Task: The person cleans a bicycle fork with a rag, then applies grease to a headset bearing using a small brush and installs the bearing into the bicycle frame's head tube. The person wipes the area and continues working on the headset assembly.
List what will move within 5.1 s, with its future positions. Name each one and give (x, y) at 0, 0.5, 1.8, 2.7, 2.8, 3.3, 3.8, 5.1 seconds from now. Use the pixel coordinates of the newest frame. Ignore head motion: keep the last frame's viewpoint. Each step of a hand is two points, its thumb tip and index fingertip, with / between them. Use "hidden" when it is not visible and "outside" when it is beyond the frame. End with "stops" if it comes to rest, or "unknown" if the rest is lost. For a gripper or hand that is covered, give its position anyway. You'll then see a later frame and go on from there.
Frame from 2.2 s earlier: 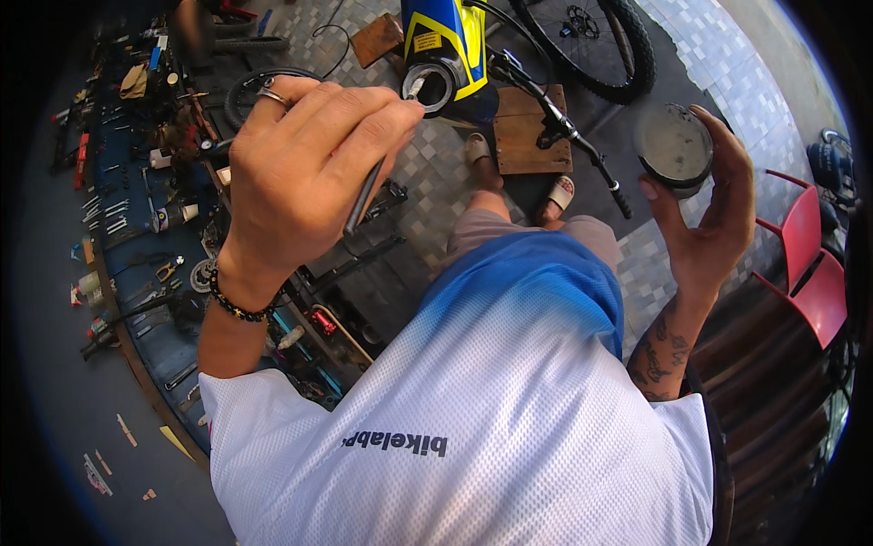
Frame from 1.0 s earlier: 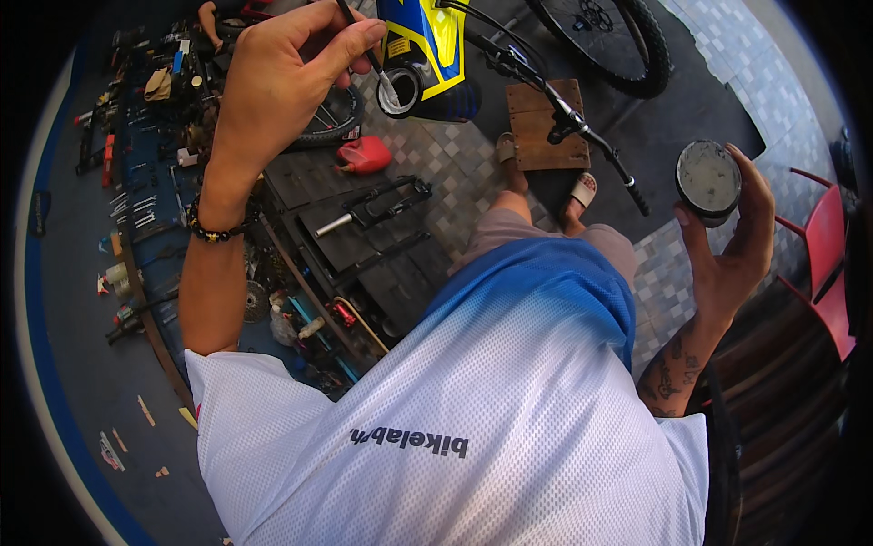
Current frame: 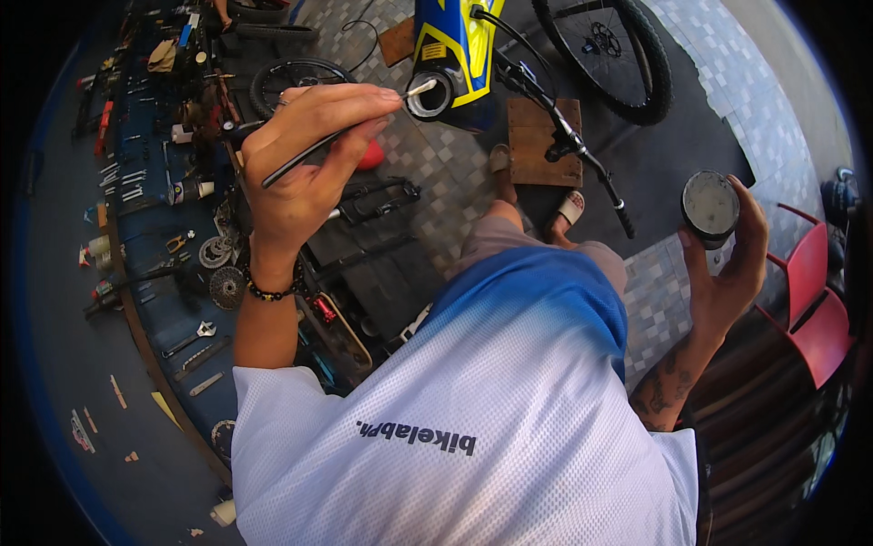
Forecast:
small black-handled brush: (341, 132) (359, 123) (413, 40) (389, 28) (366, 34) (337, 39) (335, 48) (325, 75)
small round grease tub: (709, 206) (714, 186) (649, 101) (694, 152) (699, 160) (704, 183) (705, 195) (706, 195)
left hand: (373, 120)/(384, 100) (377, 120)/(383, 99) (421, 73)/(425, 37) (404, 48)/outside (393, 58)/(388, 24) (363, 58)/(353, 25) (363, 66)/(354, 37) (363, 84)/(366, 61)
right hand: (683, 226)/(731, 185) (687, 217)/(735, 160) (613, 141)/(673, 69) (660, 184)/(718, 120) (666, 190)/(725, 130) (673, 213)/(729, 154) (675, 223)/(731, 170) (674, 224)/(731, 171)

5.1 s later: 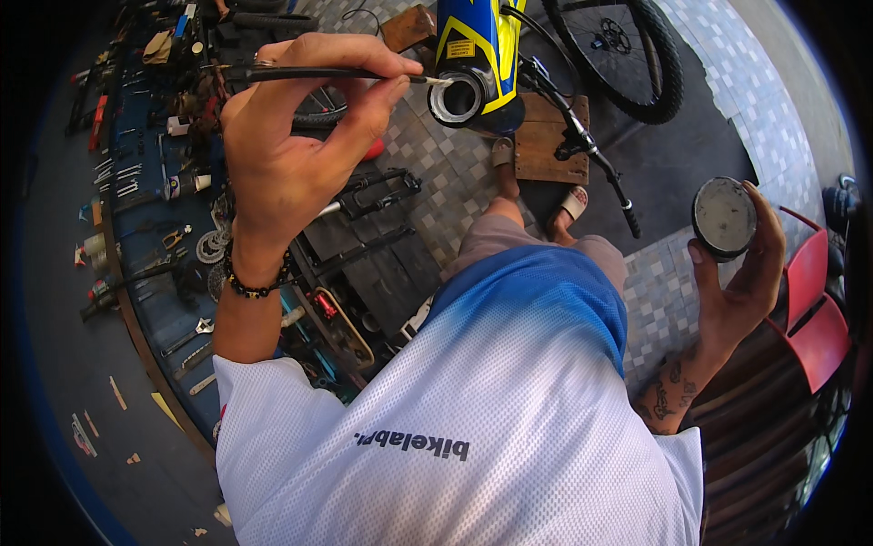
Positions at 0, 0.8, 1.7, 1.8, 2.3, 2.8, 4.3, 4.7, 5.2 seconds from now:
small black-handled brush: (338, 74) (343, 80) (299, 217) (268, 222) hidden hidden hidden hidden hidden
small round grease tub: (724, 216) (725, 215) (326, 206) (283, 204) (254, 204) hidden hidden hidden hidden
brown rag: hidden hidden hidden hidden hidden (199, 138) (449, 143) (470, 100) (474, 112)
left hand: (380, 85)/(386, 60) (390, 88)/(377, 72) (330, 227)/(304, 195) (291, 216)/(274, 200) (255, 201)/(249, 207) (233, 137)/(222, 135) (377, 97)/(387, 94) (488, 55)/(502, 47) (474, 66)/(476, 56)
right hand: (691, 240)/(751, 194) (689, 238)/(750, 190) (366, 222)/(333, 173) (343, 199)/(318, 157) (386, 133)/(386, 111) (519, 235)/(532, 225) (402, 213)/(424, 189) (399, 131)/(404, 137) (419, 142)/(422, 140)

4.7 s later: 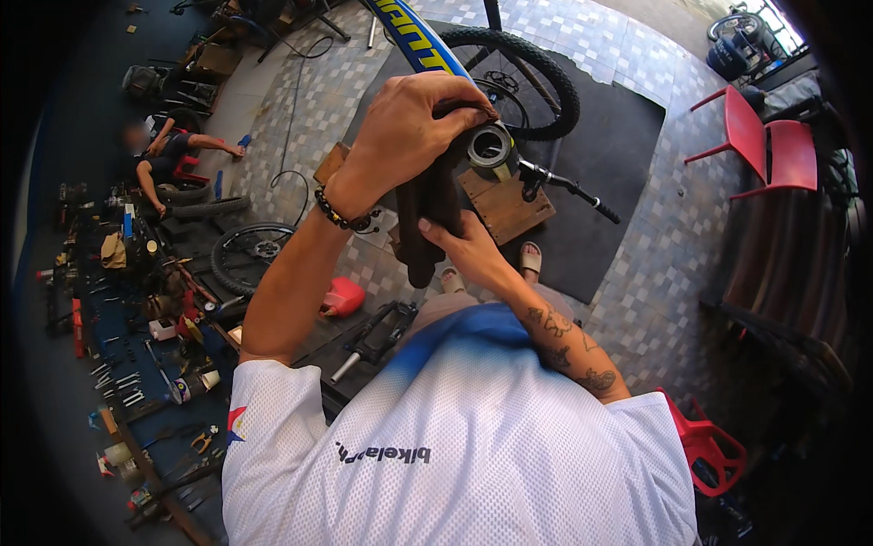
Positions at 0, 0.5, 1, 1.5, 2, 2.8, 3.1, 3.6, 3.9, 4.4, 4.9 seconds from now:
brown rag: (430, 198) (439, 207) (500, 250) (585, 204) (571, 164) (511, 201) (499, 184) (516, 182) (519, 204) (547, 198) (531, 164)
left hand: (479, 111)/(483, 103) (465, 130)/(459, 125) (490, 218)/(498, 215) (560, 182)/(569, 176) (560, 171)/(574, 157) (503, 228)/(522, 216) (462, 222)/(482, 211) (480, 216)/(500, 208) (495, 227)/(518, 218) (535, 242)/(549, 213) (484, 233)/(483, 210)
right hand: (418, 221)/(418, 231) (439, 224)/(433, 227) (515, 267)/(512, 245) (575, 176)/(575, 169) (553, 138)/(543, 117) (498, 225)/(495, 199) (465, 221)/(473, 183) (487, 213)/(494, 175) (504, 226)/(502, 192) (543, 211)/(536, 183) (554, 162)/(537, 141)

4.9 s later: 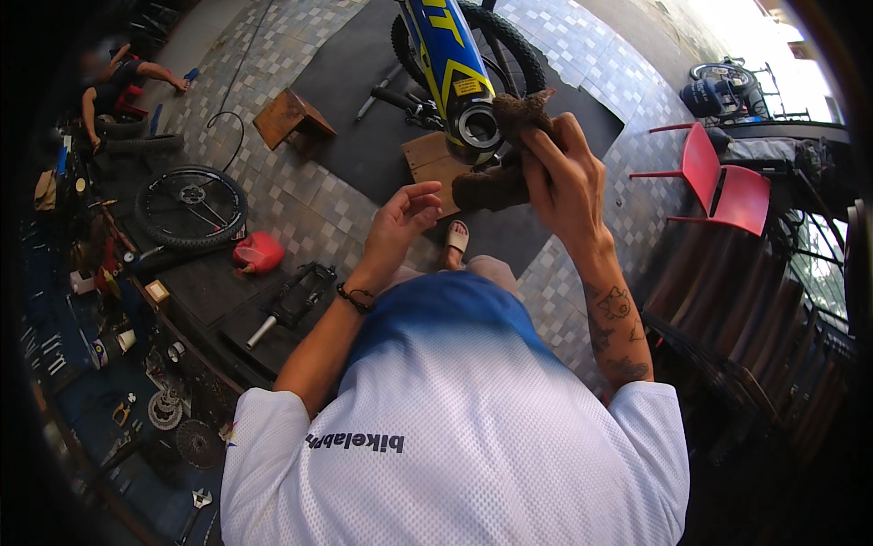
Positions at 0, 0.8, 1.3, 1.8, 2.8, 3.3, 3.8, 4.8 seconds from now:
brown rag: (507, 153) (437, 207) (249, 216) (111, 305) (118, 298) (118, 298) (103, 298) (198, 309)
gold headset ring: hidden hidden hidden hidden hidden hidden (93, 271) (187, 342)
left hand: (435, 210)/(436, 186) (466, 248)/(467, 225) (247, 206)/(242, 198) (109, 311)/(117, 315) (276, 259)/(285, 256) (187, 297)/(192, 295) (100, 316)/(102, 316) (160, 332)/(177, 340)
right hand: (532, 156)/(523, 132) (430, 225)/(426, 213) (264, 230)/(248, 218) (161, 221)/(158, 221) (205, 382)/(205, 384) (195, 398)/(194, 398) (87, 275)/(85, 277) (170, 321)/(184, 341)

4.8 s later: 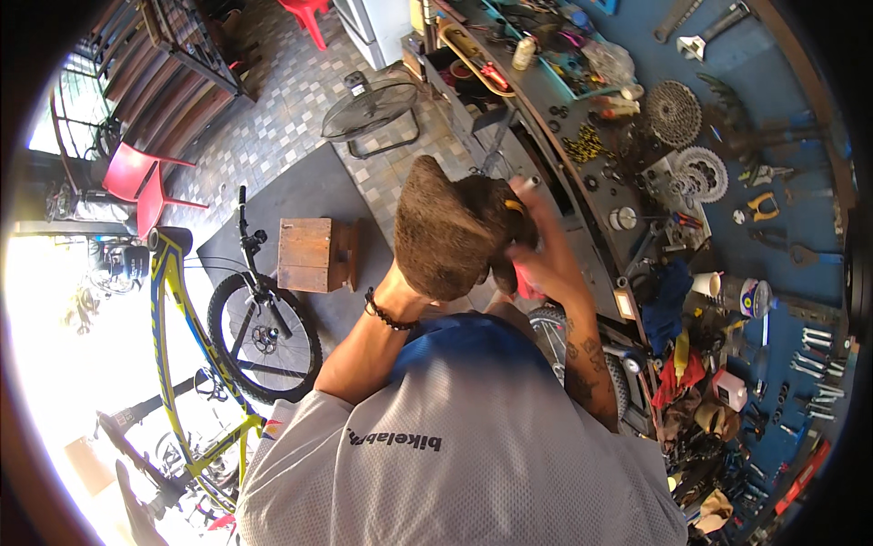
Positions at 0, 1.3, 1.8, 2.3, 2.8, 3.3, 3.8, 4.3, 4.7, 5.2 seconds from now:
brown rag: (450, 229) (382, 204) (380, 203) (388, 209) (442, 216) (519, 245) (510, 242) (510, 239) (534, 199) (492, 208)
gold headset ring: (513, 205) hidden hidden hidden hidden (593, 183) (606, 201) stops
steel headset bearing: hidden hidden hidden hidden hidden hidden hidden (634, 171) (611, 171) (553, 173)
left hand: (488, 226)/(499, 209) (405, 234)/(393, 183) (401, 225)/(399, 184) (408, 232)/(400, 184) (456, 232)/(457, 194) (526, 249)/(511, 220) (511, 238)/(495, 214) (548, 247)/(533, 210) (567, 203)/(560, 180) (527, 207)/(519, 185)
right hand: (507, 239)/(509, 207) (421, 183)/(428, 169) (418, 187)/(416, 170) (431, 192)/(426, 169) (493, 218)/(501, 192) (599, 186)/(601, 191) (636, 174)/(635, 177) (635, 169)/(638, 174) (584, 193)/(581, 200) (556, 179)/(553, 182)

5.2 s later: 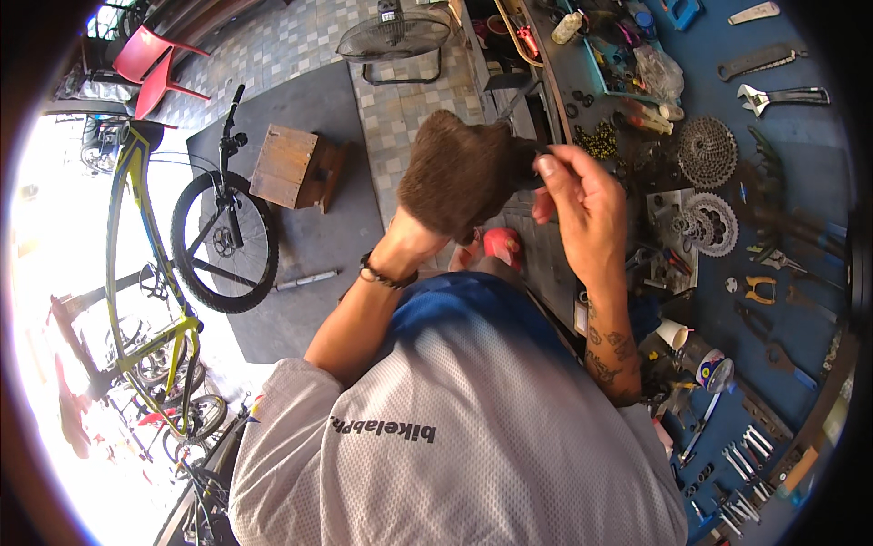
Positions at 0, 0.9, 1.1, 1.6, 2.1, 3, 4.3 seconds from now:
brown rag: (461, 172) (405, 154) (414, 150) (381, 148) (370, 130) (382, 150) (434, 188)
steel headset bearing: (540, 156) (428, 104) hidden hidden hidden hidden (498, 187)
left hand: (496, 183)/(499, 156) (401, 159)/(394, 127) (414, 170)/(415, 135) (406, 180)/(405, 137) (393, 155)/(399, 106) (404, 167)/(419, 129) (455, 203)/(467, 165)
right hand: (539, 164)/(536, 166) (531, 178)/(509, 166) (502, 132)/(495, 115) (433, 121)/(441, 113) (428, 113)/(445, 107) (426, 139)/(434, 130) (509, 210)/(506, 204)

